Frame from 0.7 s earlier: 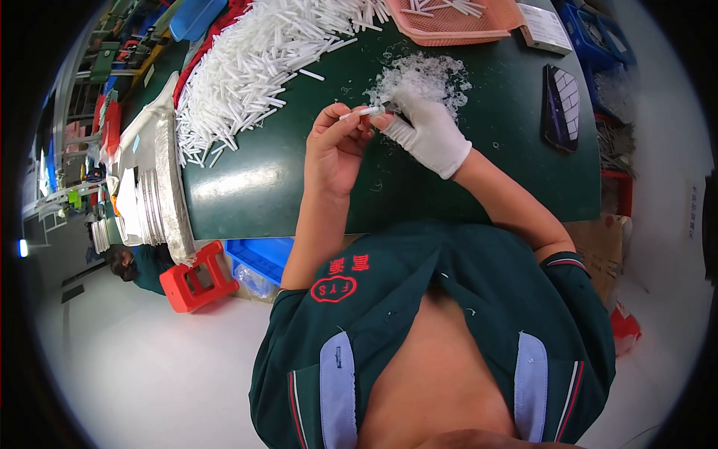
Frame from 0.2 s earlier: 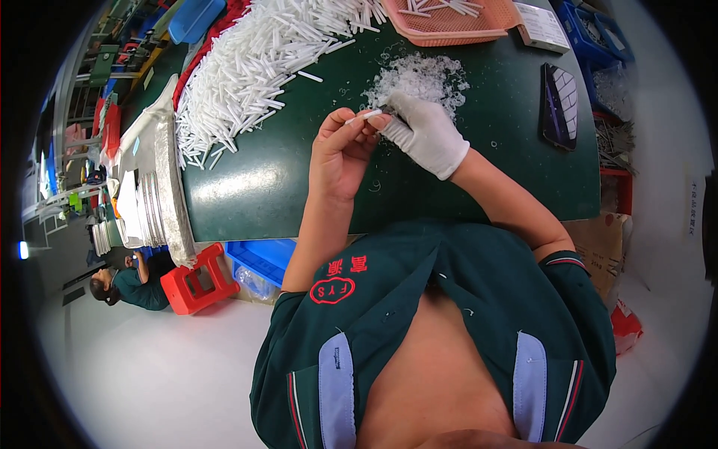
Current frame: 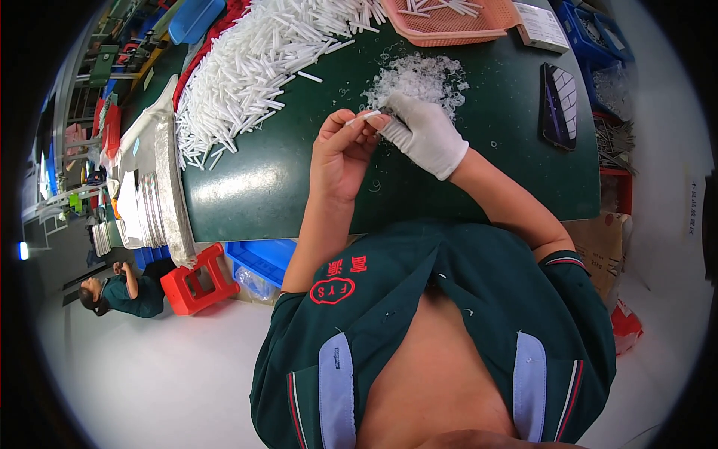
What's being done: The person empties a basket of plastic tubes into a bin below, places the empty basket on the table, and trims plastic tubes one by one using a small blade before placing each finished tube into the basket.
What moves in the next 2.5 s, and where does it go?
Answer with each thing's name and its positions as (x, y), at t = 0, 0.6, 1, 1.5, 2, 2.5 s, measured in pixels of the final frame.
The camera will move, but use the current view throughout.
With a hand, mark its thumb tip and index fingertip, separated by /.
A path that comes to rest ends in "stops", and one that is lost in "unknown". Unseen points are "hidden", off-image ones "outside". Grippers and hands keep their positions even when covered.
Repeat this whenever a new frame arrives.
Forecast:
white plastic tube: (362, 117) (400, 10) hidden hidden hidden hidden
white plastic tube: (310, 77) (310, 77) (314, 81) (321, 87) (349, 108) (378, 125)
small thin blade: (383, 108) (365, 119) (361, 121) (360, 122) (373, 110) (381, 109)
left hand: (356, 121)/(349, 115) (386, 18)/(378, 7) (320, 75)/(326, 62) (317, 98)/(323, 82) (350, 109)/(355, 94) (381, 135)/(386, 119)
right hand: (372, 117)/(385, 118) (371, 135)/(386, 131) (372, 135)/(388, 132) (371, 135)/(386, 132) (385, 111)/(391, 107) (376, 119)/(390, 113)

